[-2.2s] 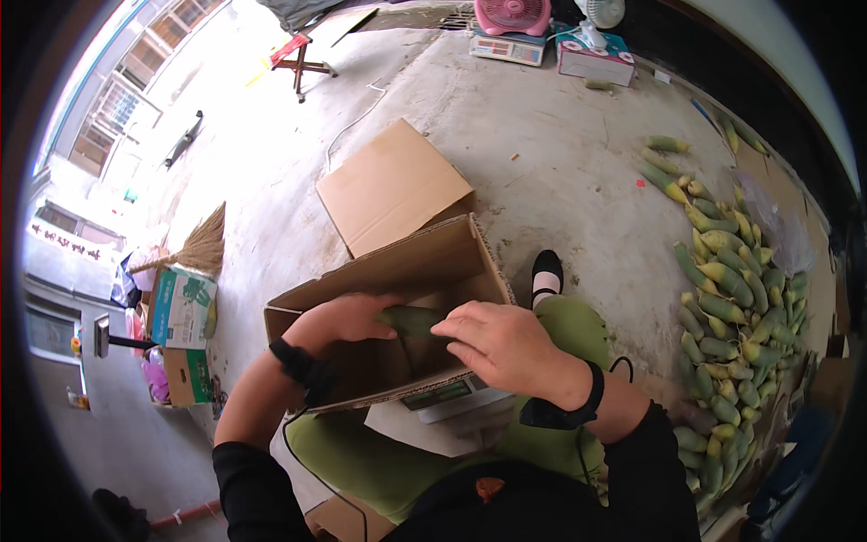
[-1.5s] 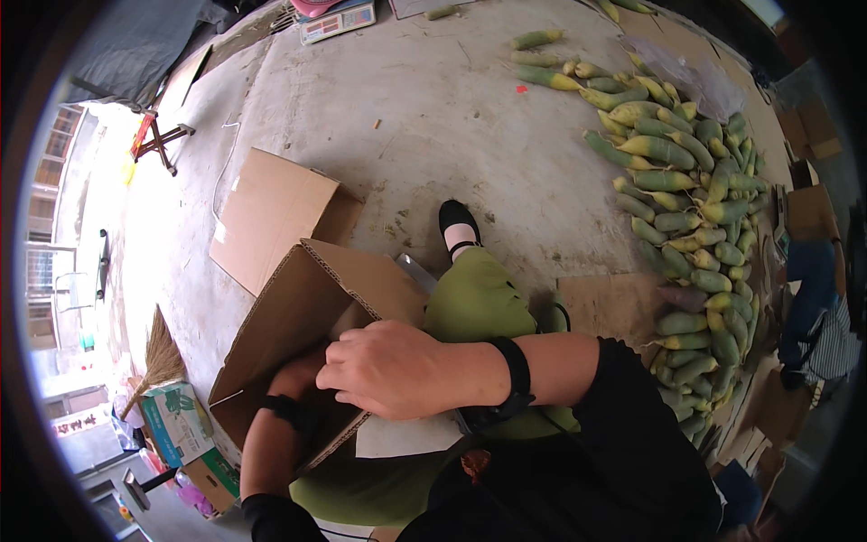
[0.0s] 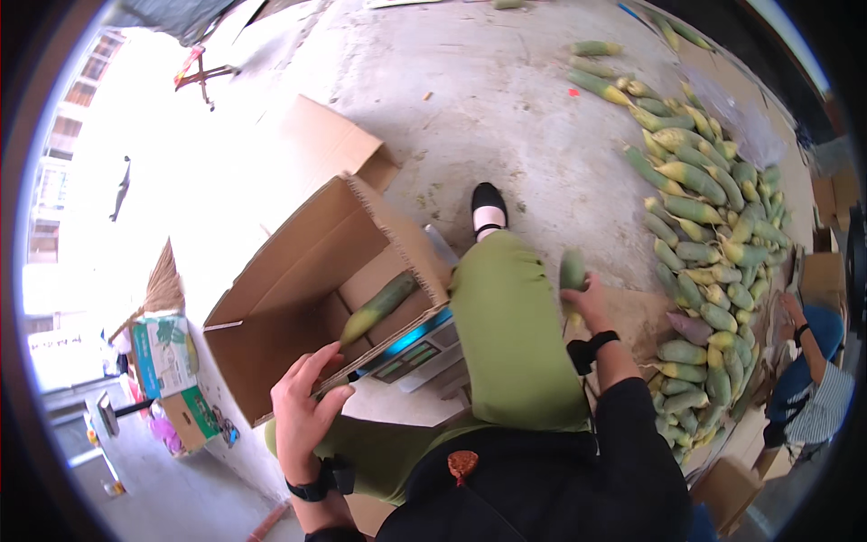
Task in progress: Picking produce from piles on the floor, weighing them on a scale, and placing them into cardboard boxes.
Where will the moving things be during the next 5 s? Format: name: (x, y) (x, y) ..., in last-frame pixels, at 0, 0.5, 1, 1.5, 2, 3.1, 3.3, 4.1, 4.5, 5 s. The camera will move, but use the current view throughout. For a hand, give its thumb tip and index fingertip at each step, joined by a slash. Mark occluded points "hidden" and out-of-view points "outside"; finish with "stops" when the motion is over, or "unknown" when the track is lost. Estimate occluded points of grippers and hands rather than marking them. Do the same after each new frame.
plump green and yellow radish: (573, 280) (362, 286) (283, 337) (342, 299) hidden (343, 314) stops
green radish with yellow tip: hidden hidden hidden hidden hidden hidden (665, 322) (621, 292) (596, 278) (559, 158)
left hand: (352, 385)/(332, 346) (273, 378)/(282, 329) (296, 367)/(287, 310) (341, 320)/(336, 291) (320, 322)/(326, 295) (327, 384)/(316, 365) (327, 380)/(317, 364) (330, 378)/(320, 370) (338, 383)/(329, 368) (349, 386)/(328, 361)
right hand: (562, 292)/(579, 276) (429, 291)/(379, 242) (317, 343)/(289, 329) (346, 348)/(339, 330) (348, 337)/(350, 333) (558, 199)/(556, 190) (589, 253)/(591, 244) (596, 298)/(592, 284) (602, 287)/(600, 272) (604, 161)/(606, 110)

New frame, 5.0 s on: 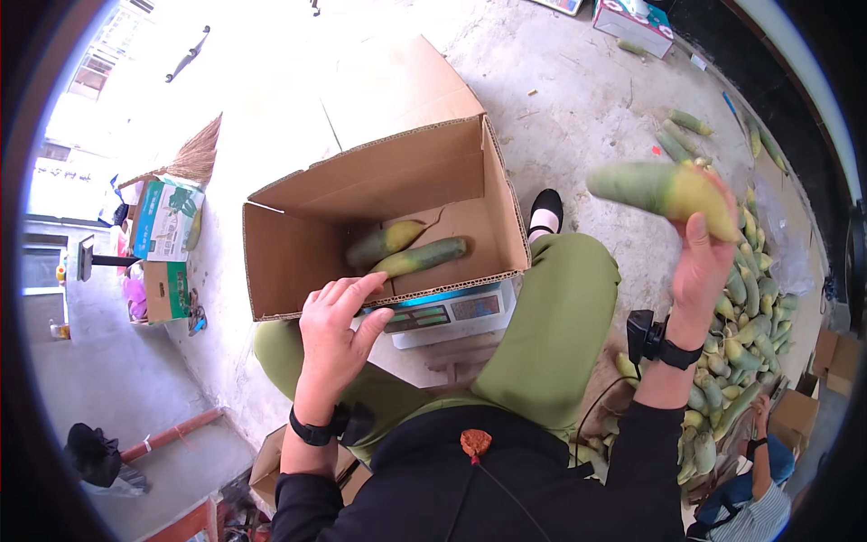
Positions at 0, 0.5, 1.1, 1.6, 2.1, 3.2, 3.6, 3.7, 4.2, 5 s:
green radish with yellow tip: (664, 192) (343, 261) (386, 223) (449, 225) stops
large curved green radish: (627, 366) (627, 366) (627, 366) (627, 366) (627, 366) (648, 382) (644, 386) (644, 386) (636, 370) (672, 154)
left hand: (390, 309)/(380, 276) (310, 273)/(330, 232) (377, 237)/(386, 201) (429, 244)/(442, 209) (370, 228)/(401, 195) (383, 299)/(365, 269) (382, 296)/(368, 271) (380, 295)/(367, 272) (386, 294)/(374, 273) (368, 289)/(360, 241)
right hand: (694, 211)/(705, 175) (368, 289)/(342, 232) (392, 327)/(384, 292) (398, 317)/(402, 314) (385, 299)/(396, 292) (620, 358)/(624, 352) (615, 366)/(616, 363) (614, 367)/(615, 364) (622, 363)/(629, 349) (740, 219)/(752, 160)

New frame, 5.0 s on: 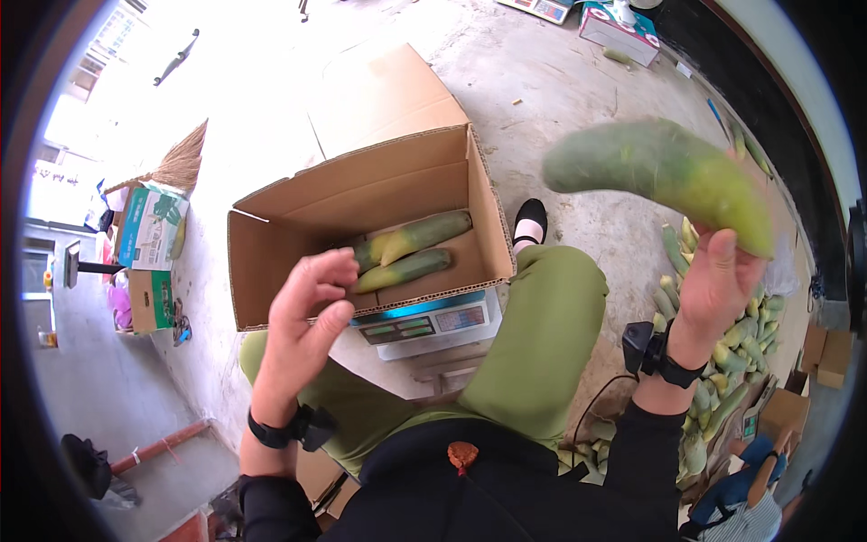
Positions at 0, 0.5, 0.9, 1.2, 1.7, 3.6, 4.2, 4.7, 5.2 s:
large curved green radish: (661, 169) (357, 220) (387, 230) (388, 239) hidden (380, 236) stops
green and yellow radish with thin root: (647, 423) (647, 423) (647, 423) (647, 423) (647, 423) (620, 429) (679, 248) (320, 206) (345, 262)
left hand: (356, 303)/(348, 254) (361, 287)/(364, 196) (354, 265)/(363, 221) (354, 269)/(363, 226) (325, 239)/(338, 216) (377, 317)/(365, 279) (380, 333)/(372, 290) (315, 316)/(301, 291) (326, 295)/(326, 248)
right hand: (727, 230)/(740, 171) (418, 245)/(416, 168) (452, 209)/(452, 189) (439, 213)/(442, 201) (419, 217)/(432, 210) (622, 421)/(623, 421) (672, 276)/(669, 265) (405, 268)/(397, 243) (359, 334)/(344, 311)

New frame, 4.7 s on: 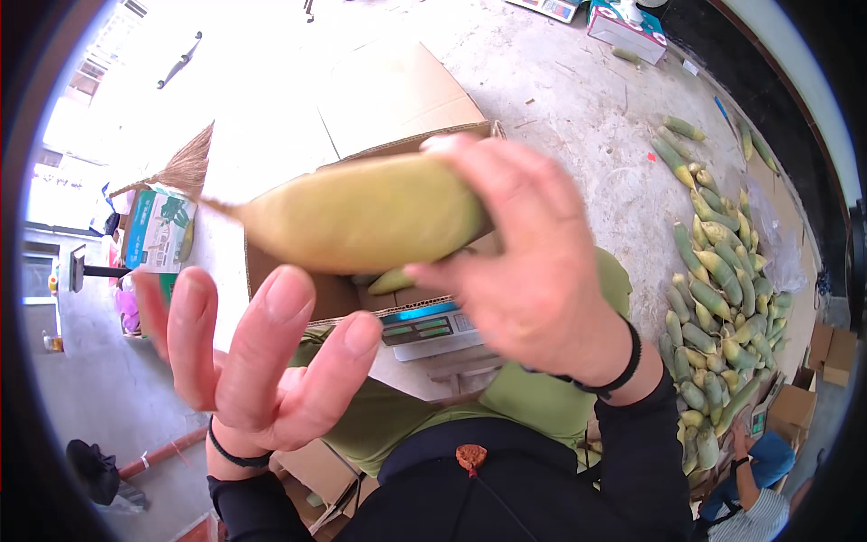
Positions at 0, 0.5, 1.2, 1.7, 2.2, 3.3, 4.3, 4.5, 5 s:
green and yellow radish with thin root: (363, 213) (366, 270) (452, 268) (449, 279) (449, 279) (449, 279) (449, 279) (449, 279) hidden
long tapered green radish: hidden hidden hidden (629, 274) (629, 274) (629, 274) (627, 278) (675, 240) (347, 254)
left hand: (350, 330)/(345, 307) (345, 302)/(343, 254) (415, 286)/(432, 259) (361, 246)/(386, 209) (342, 313)/(331, 274) (355, 311)/(350, 293) (366, 311)/(361, 294) (368, 312)/(372, 303) (302, 287)/(295, 195)
right hand: (441, 275)/(433, 249) (383, 341)/(366, 319) (385, 357)/(364, 336) (364, 347)/(361, 333) (367, 345)/(369, 334) (546, 301)/(546, 302) (585, 300)/(579, 299) (623, 271)/(622, 261) (443, 287)/(445, 217)

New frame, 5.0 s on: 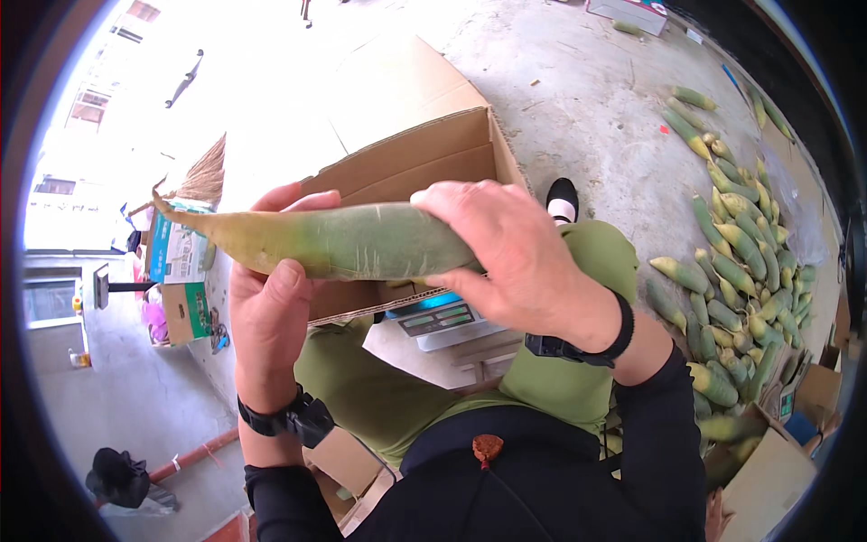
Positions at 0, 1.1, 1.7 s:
long tapered green radish: (345, 241) (421, 266) hidden
left hand: (298, 272)/(293, 190) (415, 285)/(429, 265) (411, 312)/(390, 250)
right hand: (441, 267)/(433, 197) (448, 245)/(453, 226) (434, 241)/(448, 233)

